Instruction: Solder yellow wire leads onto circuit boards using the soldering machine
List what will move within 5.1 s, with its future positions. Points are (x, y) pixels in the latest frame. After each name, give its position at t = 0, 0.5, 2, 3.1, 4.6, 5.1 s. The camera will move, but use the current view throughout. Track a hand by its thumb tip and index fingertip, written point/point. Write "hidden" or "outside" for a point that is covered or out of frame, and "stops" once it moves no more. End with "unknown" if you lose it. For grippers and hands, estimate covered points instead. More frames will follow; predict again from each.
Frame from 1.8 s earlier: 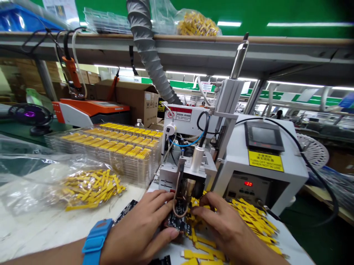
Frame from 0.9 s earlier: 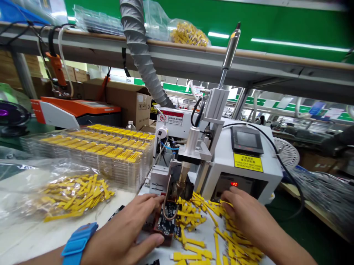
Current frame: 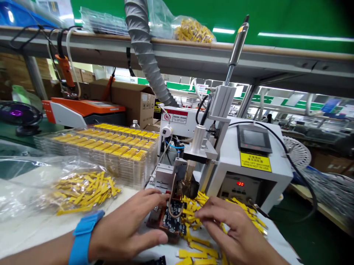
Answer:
black circuit board: (174, 220) (177, 211) stops
yellow wire lead: (195, 213) (188, 210) (188, 205) stops
left hand: (163, 239)/(171, 202) (169, 224)/(175, 204) (172, 220)/(181, 205) (171, 220)/(185, 213) (172, 220)/(183, 211) (171, 221)/(179, 199)
right hand: (207, 219)/(196, 222) (199, 217)/(189, 215) (202, 215)/(186, 212) stops

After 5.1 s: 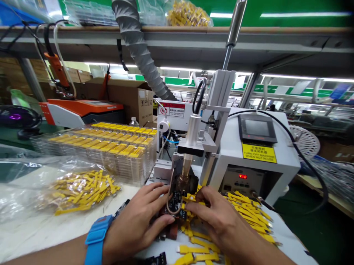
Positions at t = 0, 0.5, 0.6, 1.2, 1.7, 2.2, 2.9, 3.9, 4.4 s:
right hand: (202, 211)/(185, 208) (201, 211)/(186, 208) (199, 212)/(186, 208) (201, 210)/(186, 207) (200, 212)/(184, 206) (197, 210)/(185, 210) (194, 210)/(187, 214) stops

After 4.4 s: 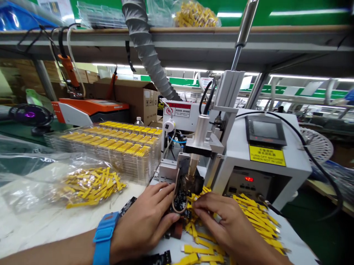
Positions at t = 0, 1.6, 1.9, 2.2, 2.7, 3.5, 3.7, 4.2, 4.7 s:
black circuit board: (128, 205) (130, 212) (153, 202) (164, 201) (180, 210) (182, 206) (182, 208) (183, 209) (182, 205)
yellow wire lead: hidden hidden hidden (254, 202) (234, 202) (192, 204) stops
left hand: (176, 215)/(183, 192) (116, 226)/(139, 204) (146, 213)/(157, 189) (158, 207)/(167, 182) (179, 216)/(182, 181) (174, 215)/(183, 198) (174, 216)/(183, 197) (172, 221)/(184, 206) (177, 215)/(189, 209)

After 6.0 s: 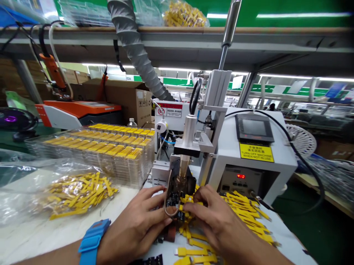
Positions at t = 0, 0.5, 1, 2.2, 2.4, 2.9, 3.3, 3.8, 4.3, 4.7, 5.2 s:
black circuit board: (176, 208) (176, 209) (176, 209) (173, 212) (172, 212) (173, 211) (174, 210) (174, 210) (173, 208) (172, 208) (170, 218)
yellow wire lead: (185, 206) (185, 206) (185, 206) (187, 207) (185, 206) (185, 205) (185, 204) (187, 208) (189, 221) stops
left hand: (167, 218)/(182, 210) (168, 217)/(183, 208) (170, 217)/(180, 221) (169, 219)/(178, 201) (166, 216)/(176, 197) unknown

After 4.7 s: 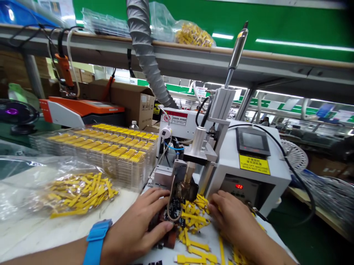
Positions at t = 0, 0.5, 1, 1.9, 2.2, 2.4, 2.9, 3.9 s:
black circuit board: (174, 213) (172, 223) (172, 223) (173, 224) (173, 223) (174, 224) stops
yellow wire lead: hidden (214, 209) (202, 214) (188, 213) stops
left hand: (169, 223)/(174, 202) (168, 236)/(174, 215) (168, 236)/(174, 216) (168, 236)/(176, 216) (168, 236)/(175, 217) (168, 234)/(174, 215) (168, 234)/(177, 212) (169, 236)/(187, 214)
right hand: (213, 205)/(213, 211) (222, 211)/(216, 212) (209, 214)/(208, 219) (196, 219)/(185, 218) (198, 221)/(186, 219) (199, 220)/(186, 217) (201, 219)/(186, 217) (198, 220)/(184, 214)

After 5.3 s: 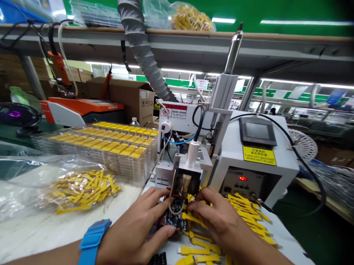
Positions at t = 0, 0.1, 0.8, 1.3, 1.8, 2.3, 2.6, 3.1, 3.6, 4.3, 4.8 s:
black circuit board: (176, 218) (176, 218) (175, 219) (174, 219) (175, 218) (146, 264) (146, 264) (146, 264) hidden hidden hidden
yellow wire lead: (193, 219) (193, 219) (193, 219) (193, 219) (193, 216) (169, 263) (175, 258) (175, 258) hidden hidden hidden
bunch of circuit boards with yellow leads: hidden hidden hidden hidden hidden outside outside outside (164, 258) (161, 253) outside
left hand: (171, 228)/(182, 202) (171, 228)/(182, 202) (171, 229)/(179, 202) (170, 230)/(181, 202) (174, 231)/(177, 203) (148, 180)/(154, 189) (151, 184)/(147, 196) (153, 192)/(149, 192) outside outside outside
right hand: (200, 210)/(188, 208) (200, 210)/(188, 208) (201, 210)/(188, 209) (201, 211)/(187, 207) (190, 204)/(188, 209) (186, 248)/(177, 245) (197, 216)/(191, 216) (201, 216)/(200, 220) outside outside outside

